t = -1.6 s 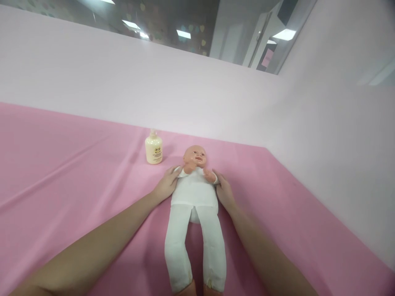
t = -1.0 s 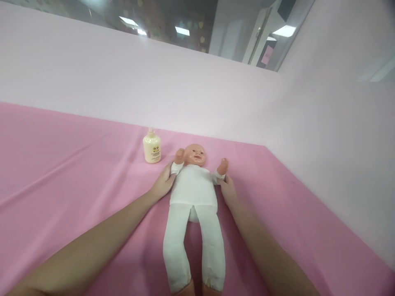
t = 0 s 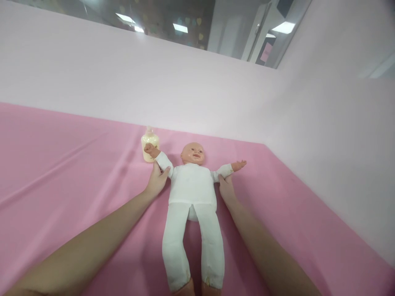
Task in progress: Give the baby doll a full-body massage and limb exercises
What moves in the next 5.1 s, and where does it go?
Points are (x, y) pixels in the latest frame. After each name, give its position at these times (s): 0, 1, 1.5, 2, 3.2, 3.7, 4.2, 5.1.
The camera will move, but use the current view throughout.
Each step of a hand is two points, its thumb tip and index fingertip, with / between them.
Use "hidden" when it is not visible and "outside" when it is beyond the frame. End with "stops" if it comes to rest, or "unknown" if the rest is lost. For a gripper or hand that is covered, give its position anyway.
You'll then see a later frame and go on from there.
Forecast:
left hand: (170, 167)/(164, 157) (175, 174)/(180, 162) (168, 166)/(161, 160) (171, 170)/(159, 154) (170, 169)/(159, 154) (163, 165)/(155, 158) (174, 174)/(183, 164) (165, 166)/(159, 156)

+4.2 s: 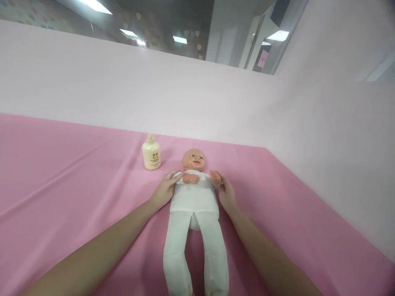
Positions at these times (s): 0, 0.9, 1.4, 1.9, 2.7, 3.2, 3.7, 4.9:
left hand: (175, 181)/(184, 171) (166, 173)/(161, 163) unknown
right hand: (219, 185)/(216, 172) (222, 180)/(229, 170) unknown

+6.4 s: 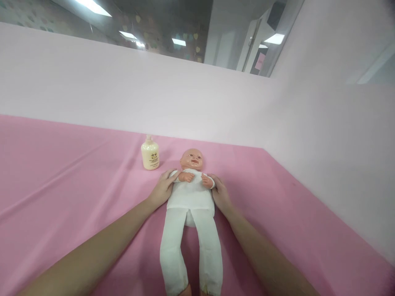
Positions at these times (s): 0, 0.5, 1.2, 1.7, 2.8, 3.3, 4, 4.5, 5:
left hand: (173, 181)/(182, 171) (166, 174)/(157, 161) (163, 173)/(158, 165) (171, 181)/(176, 168) (163, 173)/(160, 165) (162, 171)/(151, 160) (173, 180)/(180, 171) (170, 176)/(166, 163) (169, 176)/(158, 162)
right hand: (213, 186)/(207, 176) (218, 179)/(219, 172) (225, 178)/(225, 173) (222, 180)/(229, 170) (222, 180)/(235, 172) (221, 178)/(237, 169) (214, 185)/(209, 173) (217, 181)/(216, 172) (217, 181)/(227, 169)

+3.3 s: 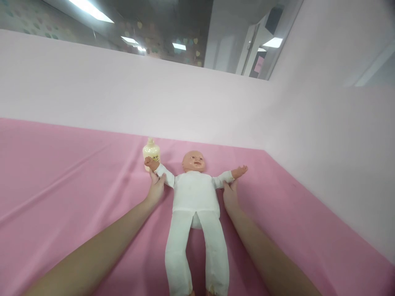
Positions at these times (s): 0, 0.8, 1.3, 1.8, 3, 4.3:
left hand: (165, 173)/(154, 163) (176, 182)/(183, 173) (173, 178)/(169, 165) (172, 178)/(160, 165) (173, 181)/(177, 171) (172, 182)/(176, 172)
right hand: (224, 180)/(240, 170) (217, 187)/(212, 175) (220, 183)/(218, 174) (220, 183)/(230, 171) (214, 185)/(216, 173) (215, 186)/(215, 176)

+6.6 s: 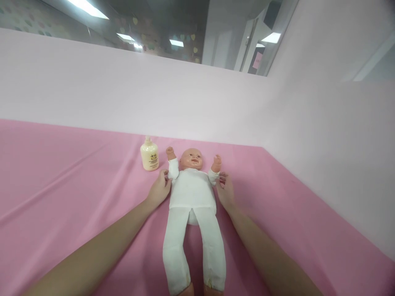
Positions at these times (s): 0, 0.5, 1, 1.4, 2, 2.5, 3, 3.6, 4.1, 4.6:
left hand: (171, 179)/(170, 172) (172, 179)/(172, 171) (172, 179)/(173, 171) (173, 178)/(174, 173) (170, 184)/(169, 182) (174, 178)/(172, 176) (171, 179)/(172, 171) (173, 179)/(172, 168) (173, 178)/(171, 167) (177, 183)/(177, 172)
right hand: (217, 178)/(218, 175) (217, 180)/(214, 175) (215, 182)/(216, 174) (214, 182)/(219, 173) (214, 184)/(217, 183) (214, 180)/(214, 173) (215, 180)/(219, 168) (213, 181)/(215, 170) stops

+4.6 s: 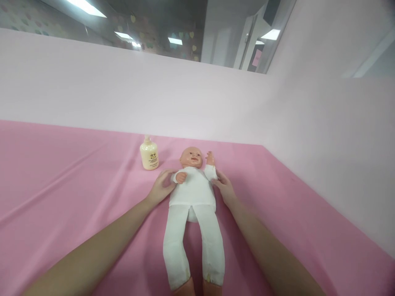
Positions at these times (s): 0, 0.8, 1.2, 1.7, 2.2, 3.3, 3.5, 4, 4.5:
left hand: (177, 181)/(176, 170) (172, 175)/(173, 173) (172, 175)/(171, 166) (173, 177)/(170, 166) (172, 179)/(173, 174) (173, 175)/(175, 170) (173, 176)/(173, 168) (171, 180)/(173, 176) (172, 175)/(170, 169)

